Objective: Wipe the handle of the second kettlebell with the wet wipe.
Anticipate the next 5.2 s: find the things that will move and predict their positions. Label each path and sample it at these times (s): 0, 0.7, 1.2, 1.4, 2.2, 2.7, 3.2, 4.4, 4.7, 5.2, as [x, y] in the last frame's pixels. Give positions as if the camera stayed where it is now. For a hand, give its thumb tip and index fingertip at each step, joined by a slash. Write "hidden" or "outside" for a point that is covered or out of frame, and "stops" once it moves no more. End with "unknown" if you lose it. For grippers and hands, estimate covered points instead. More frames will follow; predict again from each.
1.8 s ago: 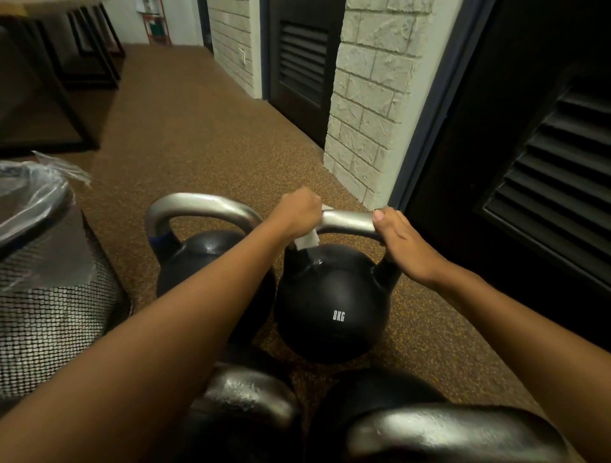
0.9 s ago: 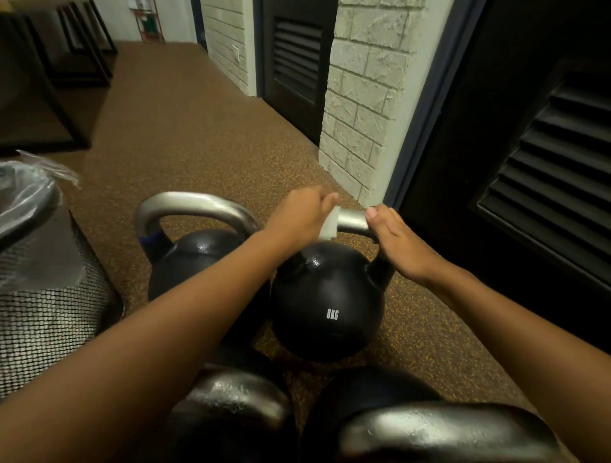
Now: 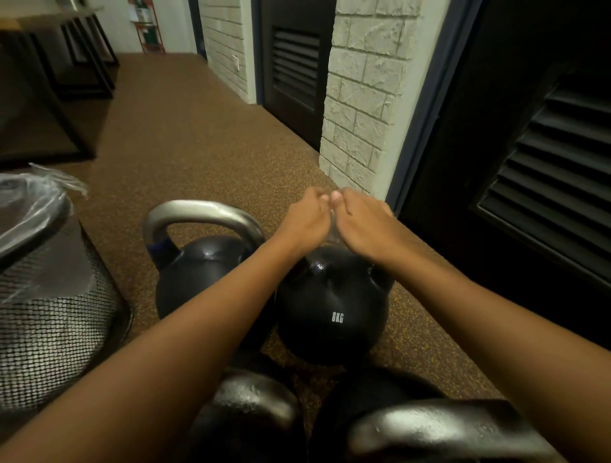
white wet wipe: [332, 218] [367, 228] [375, 235] [378, 237] [357, 231] [381, 238] [390, 252] [389, 240] [378, 224] hidden
left hand: [328, 194]/[327, 194] [321, 202]/[311, 211] [318, 205]/[310, 211] [319, 203]/[310, 211] [320, 201]/[309, 212] [337, 217]/[317, 219] stops
right hand: [336, 188]/[334, 203] [366, 206]/[367, 224] [365, 204]/[363, 230] [370, 206]/[367, 229] [355, 204]/[352, 223] [375, 249]/[378, 217] [375, 256]/[405, 241] [377, 253]/[384, 228] [358, 239]/[360, 220] [382, 193]/[370, 231]

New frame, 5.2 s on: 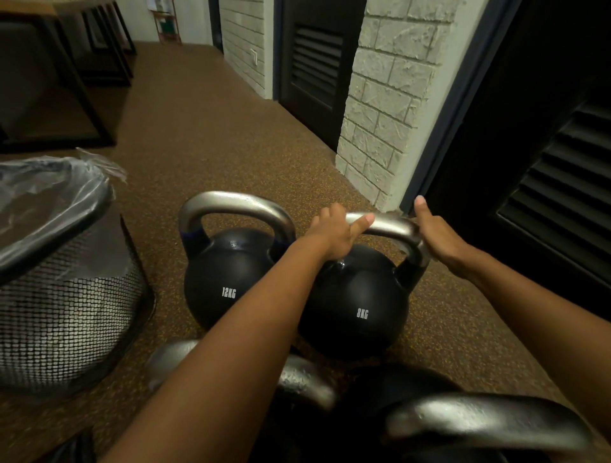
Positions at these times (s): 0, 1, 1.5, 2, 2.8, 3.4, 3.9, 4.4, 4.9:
white wet wipe: hidden hidden hidden hidden [404, 250] hidden hidden [403, 242] [402, 231]
left hand: [370, 215]/[344, 212] [366, 218]/[342, 213] [369, 217]/[342, 213] [369, 215]/[343, 212] [370, 215]/[343, 213] [370, 217]/[342, 212] [364, 219]/[341, 213] [371, 218]/[345, 212] [370, 236]/[363, 202]
right hand: [414, 196]/[396, 231] [368, 195]/[370, 226] [380, 180]/[379, 229] [411, 184]/[390, 228] [417, 193]/[395, 226] [368, 179]/[370, 212] [367, 197]/[365, 226] [399, 245]/[388, 203] [392, 242]/[398, 212]

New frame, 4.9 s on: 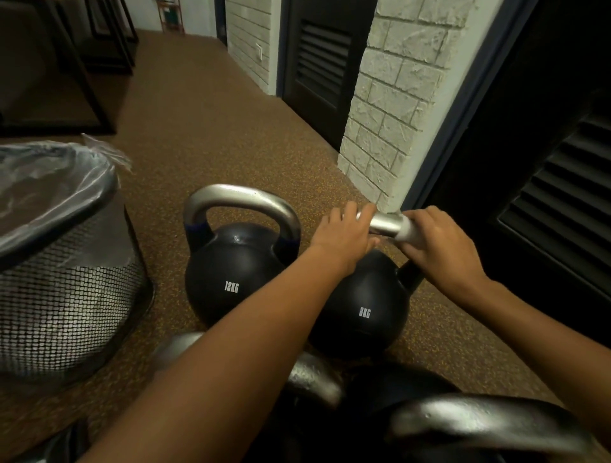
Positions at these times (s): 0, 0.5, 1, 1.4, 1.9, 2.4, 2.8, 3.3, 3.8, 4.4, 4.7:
white wet wipe: [408, 232] [409, 237] [419, 246] [421, 241] [420, 238] [429, 254] [419, 250] [408, 244] [430, 253] stops
right hand: [398, 243]/[405, 213] [398, 240]/[406, 216] [405, 246]/[414, 225] [404, 249]/[413, 223] [402, 246]/[409, 222] [425, 190]/[394, 237] [386, 180]/[379, 236] [382, 177]/[372, 230] [411, 190]/[394, 242] [397, 193]/[385, 219] [427, 191]/[394, 233]

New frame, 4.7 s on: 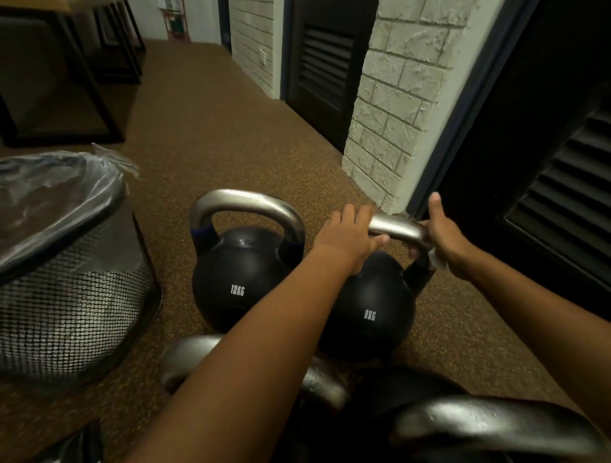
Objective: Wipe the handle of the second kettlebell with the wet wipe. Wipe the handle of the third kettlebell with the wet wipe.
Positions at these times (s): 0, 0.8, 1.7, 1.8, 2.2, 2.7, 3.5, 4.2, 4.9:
white wet wipe: [436, 258] [417, 239] [423, 242] [424, 244] [403, 222] [412, 248] [422, 253] [422, 248] [319, 244]
left hand: [383, 235]/[367, 206] [384, 235]/[367, 207] [383, 234]/[367, 204] [383, 235]/[367, 206] [381, 238]/[366, 207] [382, 234]/[368, 205] [382, 235]/[367, 206] [377, 238]/[367, 206] [321, 186]/[337, 203]
right hand: [431, 192]/[398, 235] [412, 251]/[419, 221] [411, 246]/[424, 226] [411, 248]/[422, 227] [391, 214]/[391, 220] [416, 193]/[402, 234] [445, 216]/[417, 231] [417, 212]/[408, 219] [312, 190]/[318, 165]

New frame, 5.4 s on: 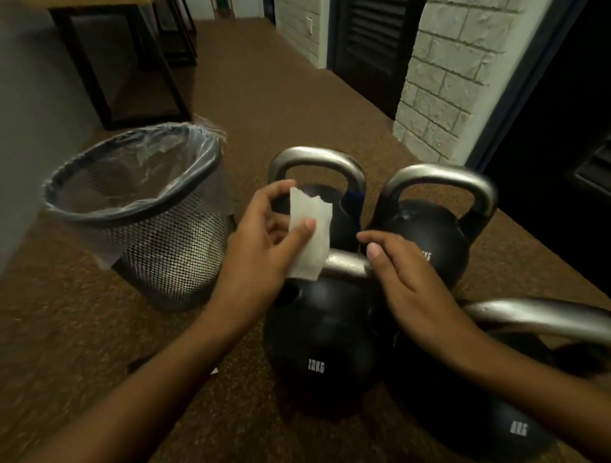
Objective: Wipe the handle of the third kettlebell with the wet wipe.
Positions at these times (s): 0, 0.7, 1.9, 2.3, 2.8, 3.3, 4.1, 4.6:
white wet wipe: [309, 232] [291, 263] [279, 269] [285, 272] [278, 265] [284, 260] [314, 263] [304, 263]
left hand: [313, 216]/[299, 175] [301, 276]/[290, 249] [297, 277]/[269, 271] [292, 272]/[275, 259] [287, 251]/[295, 253] [289, 264]/[297, 259] [306, 246]/[318, 247] [302, 248]/[311, 243]
right hand: [368, 244]/[352, 237] [375, 267]/[357, 253] [373, 269]/[356, 253] stops

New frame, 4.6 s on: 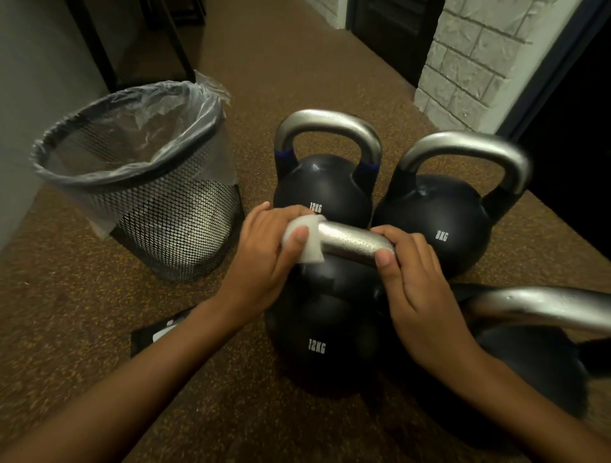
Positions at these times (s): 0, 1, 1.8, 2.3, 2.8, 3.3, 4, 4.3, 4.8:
white wet wipe: [307, 238] [279, 251] [280, 241] [285, 239] [297, 234] [313, 233] [334, 246] [290, 229] [288, 235]
left hand: [305, 222]/[316, 217] [292, 255]/[268, 231] [302, 252]/[277, 228] [281, 199]/[309, 227] [305, 193]/[314, 234] [317, 192]/[324, 226] [336, 197]/[332, 235] [294, 198]/[310, 229] [273, 205]/[304, 226]

